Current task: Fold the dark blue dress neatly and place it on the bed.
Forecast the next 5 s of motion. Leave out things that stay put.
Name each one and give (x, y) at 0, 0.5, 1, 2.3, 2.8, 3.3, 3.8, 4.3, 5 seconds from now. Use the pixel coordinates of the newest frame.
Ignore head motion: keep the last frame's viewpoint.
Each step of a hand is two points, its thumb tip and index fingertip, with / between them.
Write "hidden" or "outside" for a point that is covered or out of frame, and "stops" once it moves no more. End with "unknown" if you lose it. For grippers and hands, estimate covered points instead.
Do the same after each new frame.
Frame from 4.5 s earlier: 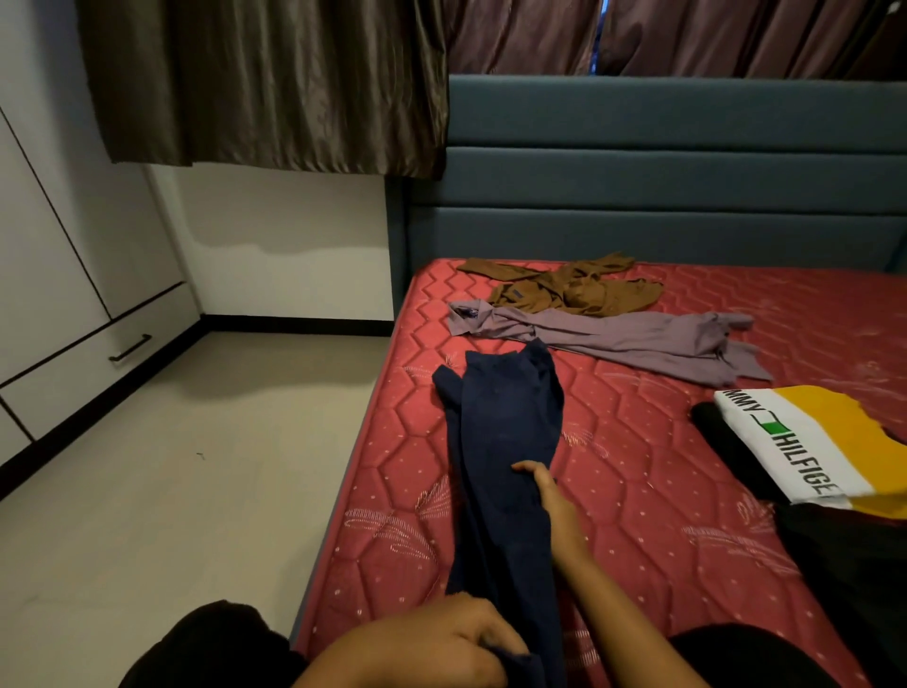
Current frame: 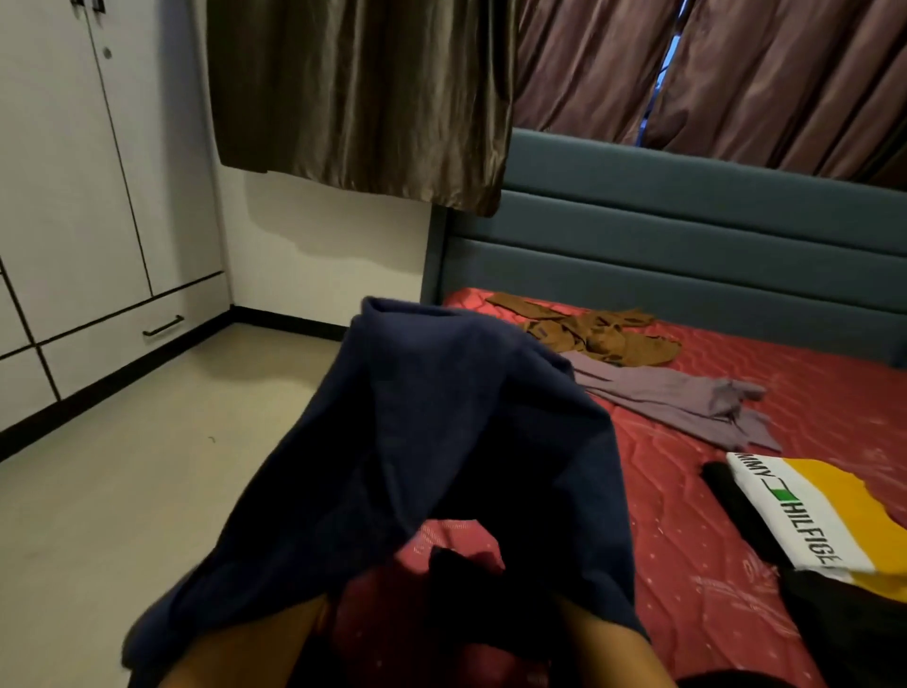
dark blue dress: hidden hidden (518, 429) (521, 479) (527, 485) (537, 484) (534, 489) (514, 489) (510, 492)

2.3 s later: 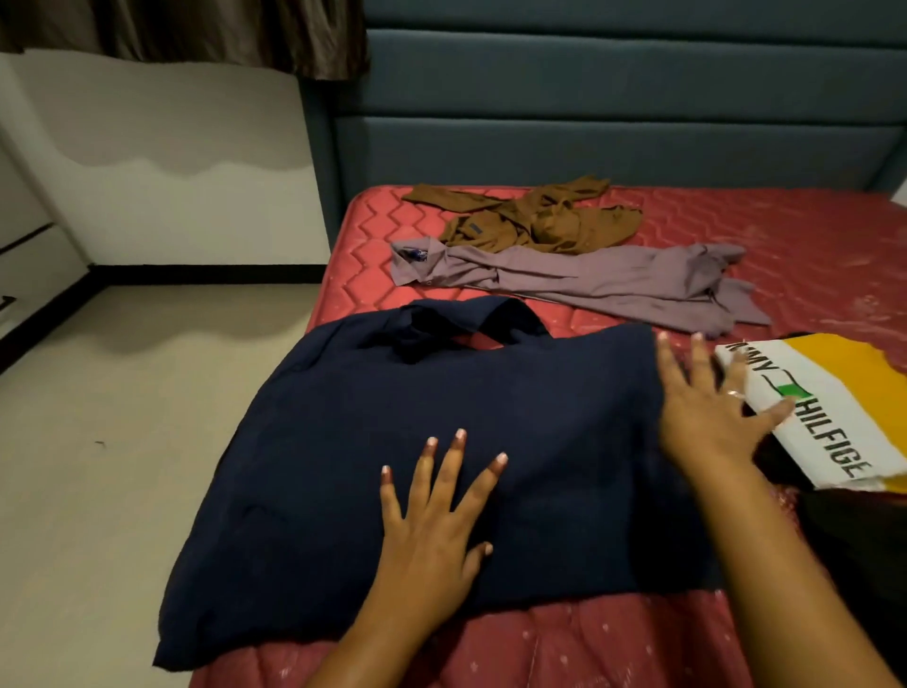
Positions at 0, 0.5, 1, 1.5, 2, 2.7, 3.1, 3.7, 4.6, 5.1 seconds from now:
dark blue dress: (453, 461) (464, 466) (474, 473) (466, 490) (438, 493) (397, 574) (384, 573) (268, 645) (428, 483) (445, 465)
left hand: (493, 564)/(496, 454) (419, 643)/(435, 582) (206, 636)/(210, 557) (100, 655)/(79, 580) outside (21, 658)/outside (35, 629)/(19, 569) (98, 654)/(102, 641) (382, 642)/(391, 552) (453, 566)/(459, 566)
right hand: (682, 411)/(662, 335) (531, 606)/(482, 518) (558, 555)/(529, 528) (564, 562)/(534, 503) (555, 556)/(552, 524) outside/(159, 679) outside outside (588, 641)/(568, 561) (680, 532)/(670, 521)

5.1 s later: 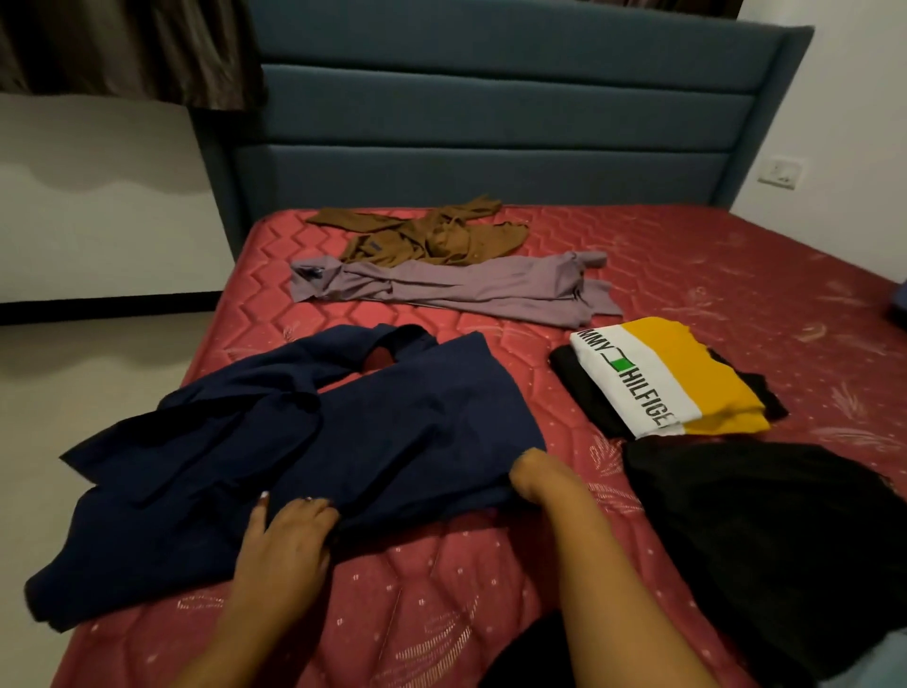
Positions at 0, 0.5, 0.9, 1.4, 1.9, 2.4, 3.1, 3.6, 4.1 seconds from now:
dark blue dress: (319, 454) (331, 470) (338, 454) (330, 460) (354, 465) (370, 455) (326, 459) (295, 459) (318, 462)
left hand: (324, 541)/(332, 540) (337, 573)/(306, 578) (318, 472)/(323, 424) (437, 531)/(448, 501) (482, 550)/(500, 506) (136, 592)/(151, 553) (72, 529)/(71, 534) (52, 542)/(41, 509) (299, 598)/(284, 508)
right hand: (528, 486)/(527, 481) (563, 491)/(570, 491) (542, 412)/(536, 387) (530, 453)/(546, 459) (597, 461)/(601, 443) (305, 515)/(285, 483) (267, 443)/(240, 425) (194, 454)/(175, 408) (289, 566)/(290, 508)

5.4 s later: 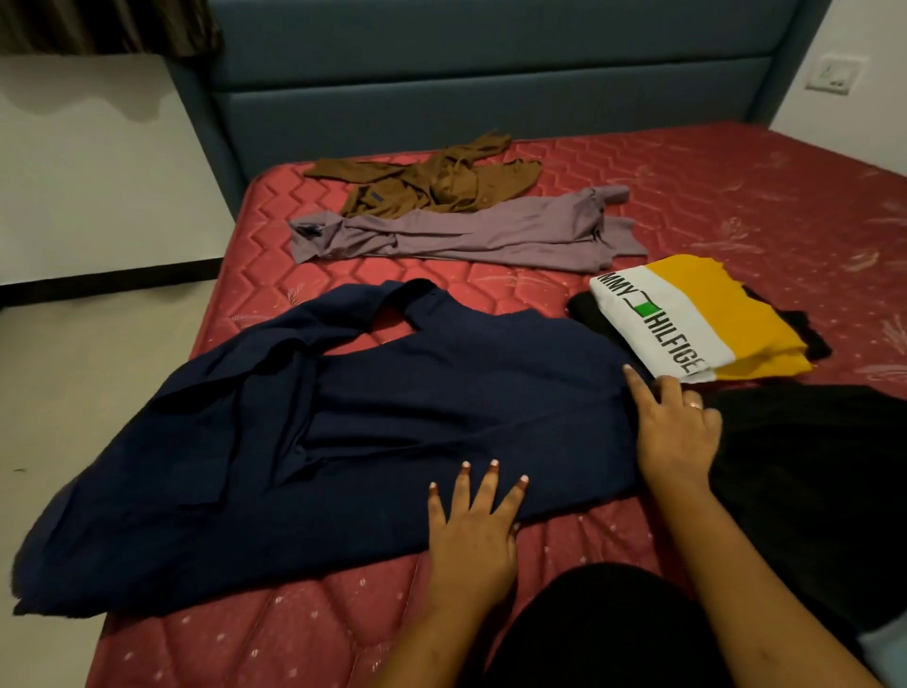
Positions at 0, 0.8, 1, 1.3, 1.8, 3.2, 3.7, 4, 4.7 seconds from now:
dark blue dress: (368, 447) (364, 443) (367, 444) (383, 442) (348, 451) (353, 442) (368, 439) (372, 437) (353, 449)
left hand: (511, 538)/(515, 502) (474, 512)/(456, 452) (426, 556)/(414, 473) (246, 614)/(228, 534) (88, 601)/(77, 569) (290, 532)/(290, 490) (229, 460)/(251, 478) (219, 470)/(235, 478) (151, 570)/(119, 577)
right hand: (655, 413)/(638, 373) (595, 425)/(607, 389) (514, 431)/(535, 385) (236, 567)/(290, 488) (59, 655)/(113, 579) (588, 380)/(609, 357) (428, 427)/(411, 389) (463, 407)/(441, 391) (576, 440)/(594, 404)

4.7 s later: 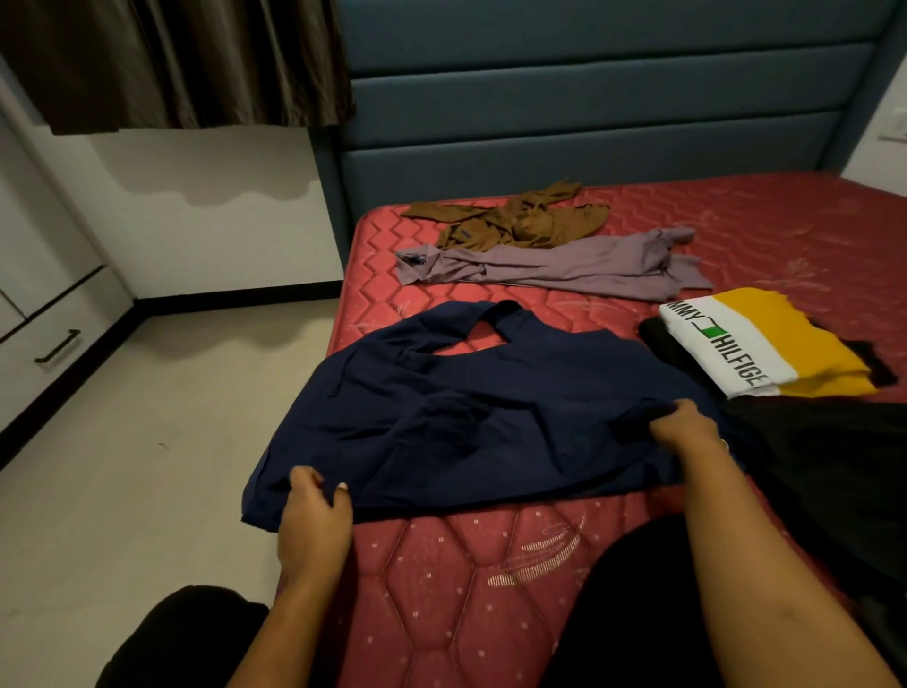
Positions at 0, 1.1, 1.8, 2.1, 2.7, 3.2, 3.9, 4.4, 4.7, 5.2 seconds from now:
dark blue dress: (475, 418) (471, 420) (470, 420) (464, 415) (473, 413) (467, 417) (498, 420) (482, 418) (483, 412) (476, 421)
left hand: (338, 485)/(319, 485) (534, 545)/(549, 495) (547, 448)/(542, 440) (568, 464)/(560, 418) (606, 467)/(575, 419) (602, 461)/(561, 414) (356, 492)/(342, 460) (332, 492)/(317, 461) (304, 506)/(266, 497) (296, 506)/(290, 488)
right hand: (653, 430)/(668, 405) (679, 427)/(698, 393) (665, 413)/(685, 376) (696, 409)/(709, 397) (663, 386)/(674, 357) (656, 425)/(674, 409) (358, 508)/(364, 477) (410, 461)/(415, 422) (509, 453)/(523, 415) (398, 511)/(374, 471)

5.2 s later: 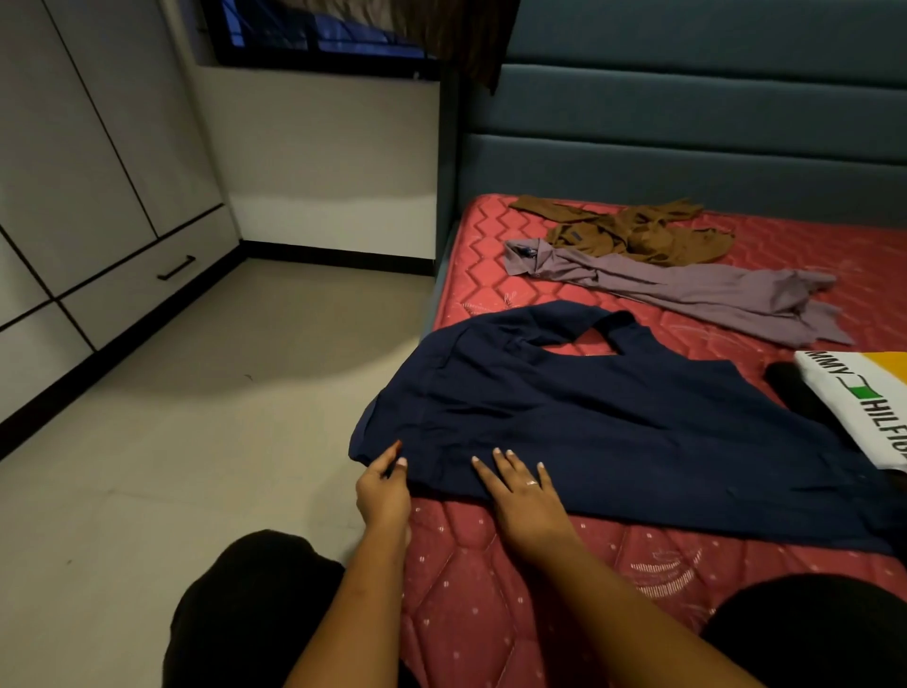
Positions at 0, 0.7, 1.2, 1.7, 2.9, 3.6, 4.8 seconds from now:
dark blue dress: (595, 426) (586, 438) (575, 438) (584, 426) (583, 431) (584, 458) (589, 461)
left hand: (402, 464)/(397, 446) (374, 499)/(348, 485) (561, 490)/(542, 447) (608, 393)/(591, 361) (532, 340)/(520, 348) (530, 392)/(530, 388) (671, 444)/(650, 408)
right hand: (498, 494)/(480, 450) (476, 531)/(452, 490) (675, 475)/(664, 444) (667, 374)/(644, 362) (707, 360)/(710, 360) (793, 449)/(786, 432) (684, 419)/(688, 391)

